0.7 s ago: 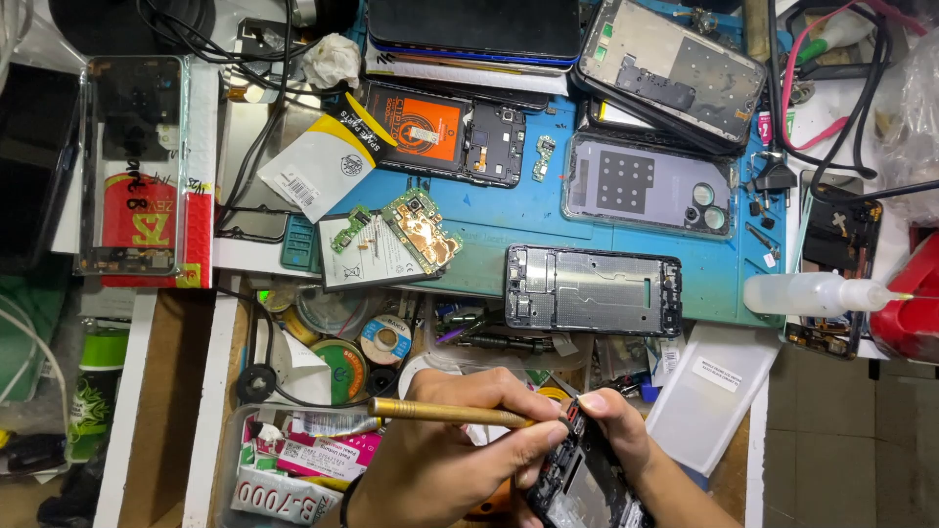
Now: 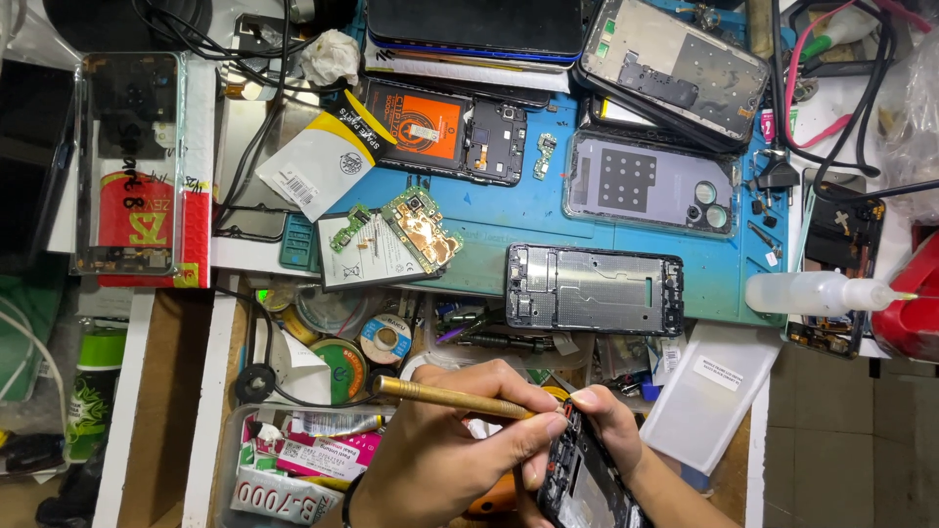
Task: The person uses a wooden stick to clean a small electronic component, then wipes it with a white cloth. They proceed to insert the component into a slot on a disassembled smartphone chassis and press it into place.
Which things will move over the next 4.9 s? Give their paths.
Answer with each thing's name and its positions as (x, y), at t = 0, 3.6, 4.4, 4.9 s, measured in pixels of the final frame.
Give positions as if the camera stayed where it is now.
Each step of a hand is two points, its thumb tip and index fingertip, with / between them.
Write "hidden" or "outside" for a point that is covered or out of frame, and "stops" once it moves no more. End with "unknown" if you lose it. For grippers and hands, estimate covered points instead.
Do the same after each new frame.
gold-handled craft knife: (467, 400) (449, 386) (455, 433) (459, 406)
black smartphone chassis: (587, 477) (562, 475) (572, 476) (573, 477)
left hand: (561, 423)/(557, 426) (547, 411)/(544, 406) (559, 433)/(560, 423) (562, 424)/(558, 418)
right hand: (577, 400)/(536, 480) (566, 444)/(500, 503) (572, 403)/(511, 456) (577, 414)/(525, 453)

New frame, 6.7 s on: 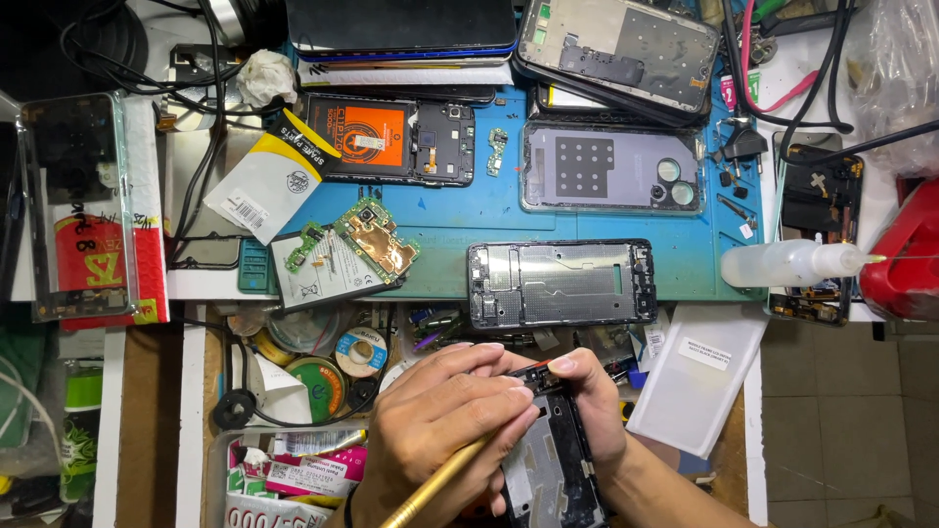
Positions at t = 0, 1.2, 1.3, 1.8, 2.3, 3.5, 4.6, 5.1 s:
gold-handled craft knife: (443, 477) (433, 464) (431, 464) (428, 471) (436, 505) (324, 391) (454, 252) (458, 267)
black smartphone chassis: (552, 455) (546, 462) (545, 462) (547, 463) (550, 467) (543, 476) (598, 486) (621, 508)
left hand: (530, 410)/(526, 403) (536, 422)/(535, 416) (537, 422)/(535, 418) (537, 429)/(539, 421) (536, 449)/(545, 440) (411, 369)/(421, 360) (441, 282)/(434, 249) (679, 440)/(653, 421)
right hand: (551, 365)/(484, 383) (558, 380)/(475, 374) (560, 382)/(477, 375) (568, 386)/(480, 370) (579, 405)/(493, 393) (577, 436)/(488, 423) (632, 382)/(538, 368) (651, 405)/(578, 391)

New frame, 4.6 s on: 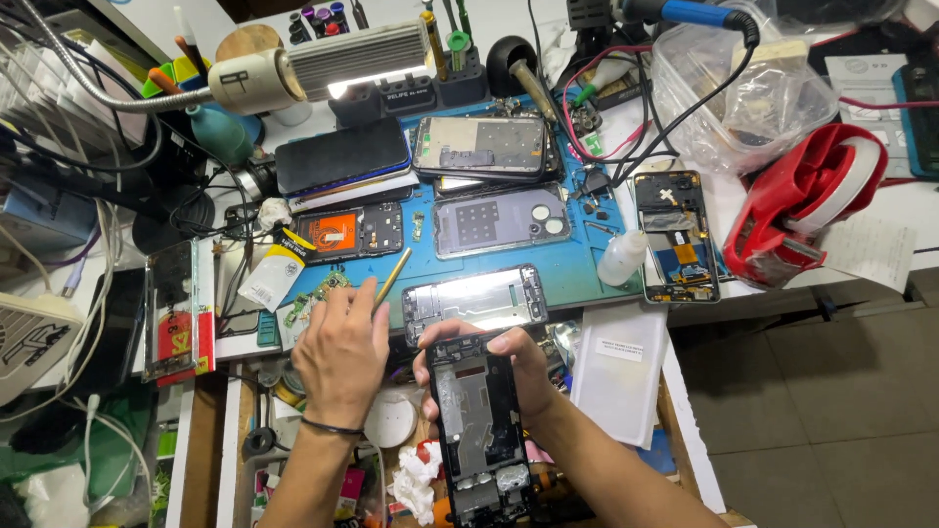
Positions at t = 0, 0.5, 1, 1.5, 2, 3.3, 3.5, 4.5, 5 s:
black smartphone chassis: (478, 428) (485, 435) (486, 431) (484, 433) (484, 434) (488, 424) (486, 423) (488, 421) (482, 407)
left hand: (381, 311)/(371, 287) (481, 360)/(469, 353) (485, 361)/(476, 365) (471, 374)/(475, 376) (483, 370)/(463, 379) (477, 360)/(477, 346) (479, 360)/(471, 356) (466, 352)/(474, 361) (467, 369)/(471, 374)
right hand: (491, 345)/(425, 347) (489, 352)/(450, 356) (499, 327)/(464, 356) (485, 323)/(416, 361) (478, 330)/(426, 370) (483, 320)/(420, 349) (479, 317)/(420, 347) (480, 319)/(420, 339) (492, 300)/(429, 329)

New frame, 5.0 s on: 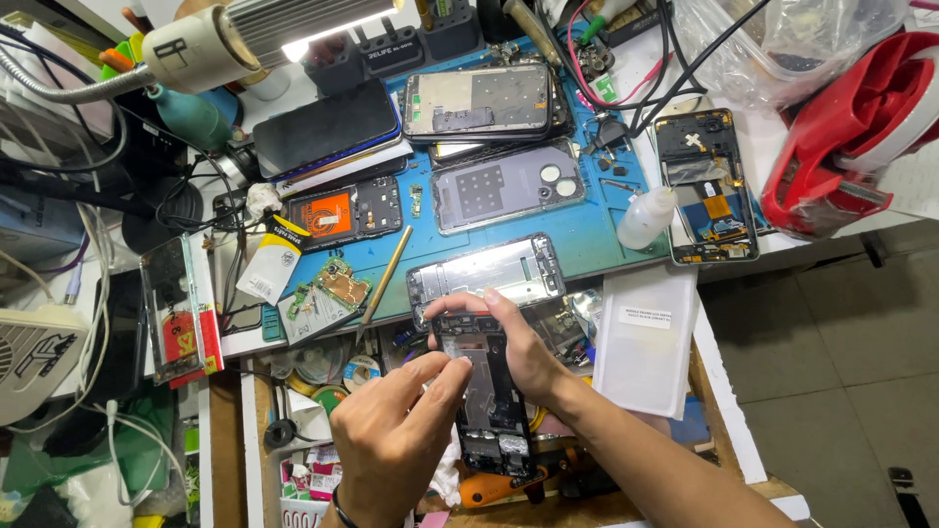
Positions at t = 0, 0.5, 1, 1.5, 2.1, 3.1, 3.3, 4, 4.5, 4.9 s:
black smartphone chassis: (484, 396) (497, 419) (436, 389) (438, 391) (478, 417) stops
small rectangular electronic component: hidden (429, 390) (427, 405) (410, 399) (391, 383) (417, 370) (428, 370) (424, 359) (417, 372) (422, 389)
left hand: (459, 361)/(463, 367) (422, 403)/(433, 394) (413, 450)/(431, 421) (393, 452)/(401, 426) (368, 478)/(369, 433) (409, 384)/(296, 393) (422, 392)/(285, 364) (416, 376)/(304, 326) (414, 384)/(310, 314) (420, 401)/(310, 326)
right hand: (486, 286)/(426, 319) (484, 287)/(416, 347) (417, 367)/(403, 375) (428, 369)/(421, 350) (431, 403)/(411, 372) (432, 386)/(428, 362) (431, 383)/(427, 359) (432, 373)/(429, 350) (437, 356)/(423, 358) (437, 366)/(429, 375)

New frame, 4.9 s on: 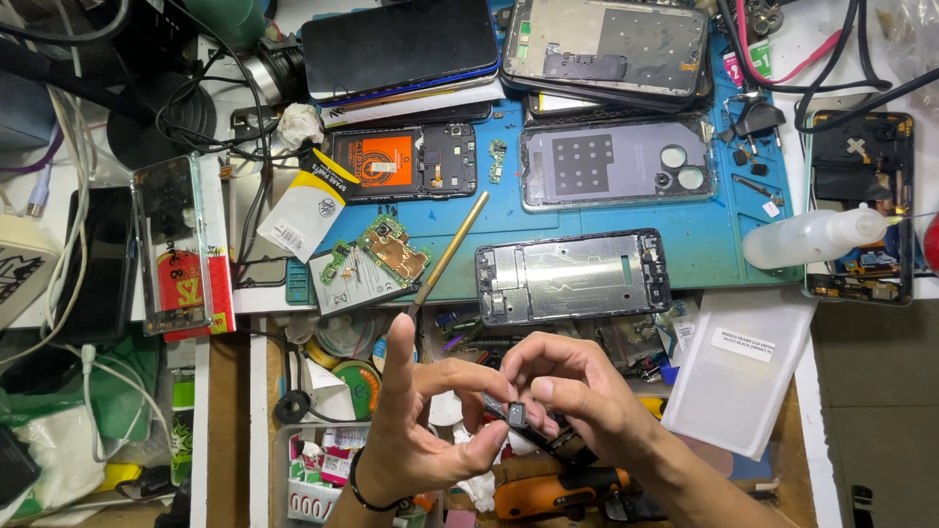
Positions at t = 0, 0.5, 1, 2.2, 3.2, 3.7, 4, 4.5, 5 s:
small rectangular electronic component: (516, 415) (513, 419) (511, 412) (506, 376) (508, 390) (505, 389) (503, 386) (497, 378) (501, 376)
left hand: (504, 424)/(394, 324) (498, 424)/(390, 330) (496, 422)/(392, 324) (509, 387)/(497, 367) (498, 387)/(499, 386) (471, 382)/(482, 364) (488, 390)/(495, 387) (491, 378)/(490, 388) (494, 378)/(491, 387)
right hand: (536, 388)/(509, 388) (522, 402)/(512, 407) (519, 398)/(518, 408) (525, 380)/(504, 356) (512, 397)/(508, 384) (512, 400)/(512, 378) (508, 398)/(510, 373) (521, 386)/(505, 353) (523, 370)/(510, 379)

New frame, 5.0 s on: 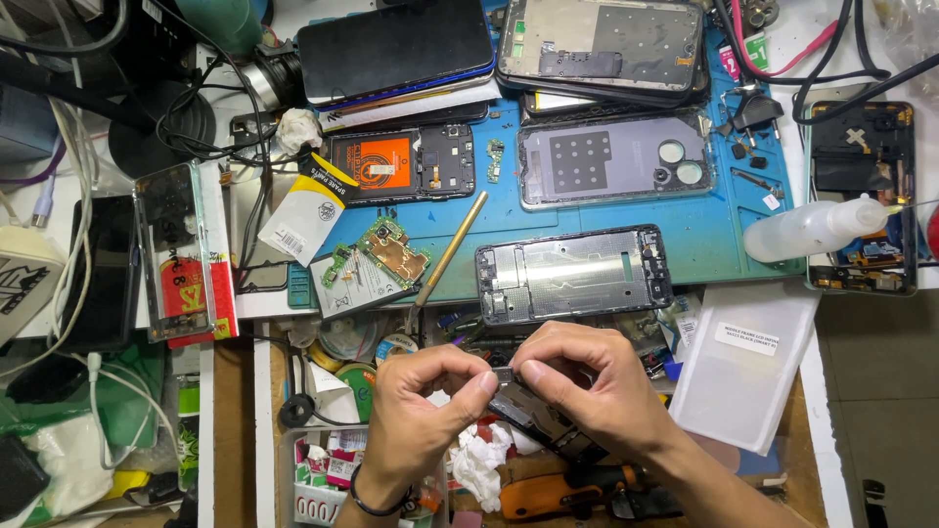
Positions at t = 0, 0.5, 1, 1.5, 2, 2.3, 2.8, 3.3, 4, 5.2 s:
small rectangular electronic component: (502, 375) (503, 375) (509, 378) (516, 371) (516, 381) (520, 390) (515, 388) (498, 364) (510, 371) (508, 369)
left hand: (495, 377)/(492, 386) (495, 376)/(493, 388) (502, 380)/(499, 389) (504, 384)/(506, 361) (510, 402)/(507, 368) (519, 404)/(514, 378) (514, 397)/(509, 381) (494, 374)/(493, 361) (507, 379)/(504, 371) (509, 374)/(504, 372)
right hand: (524, 369)/(511, 377) (524, 367)/(512, 380) (518, 373)/(522, 386) (528, 366)/(535, 383) (527, 372)/(535, 389) (526, 375)/(535, 397) (528, 373)/(531, 396) (524, 376)/(522, 366) (513, 376)/(513, 362) (517, 372)/(513, 366)

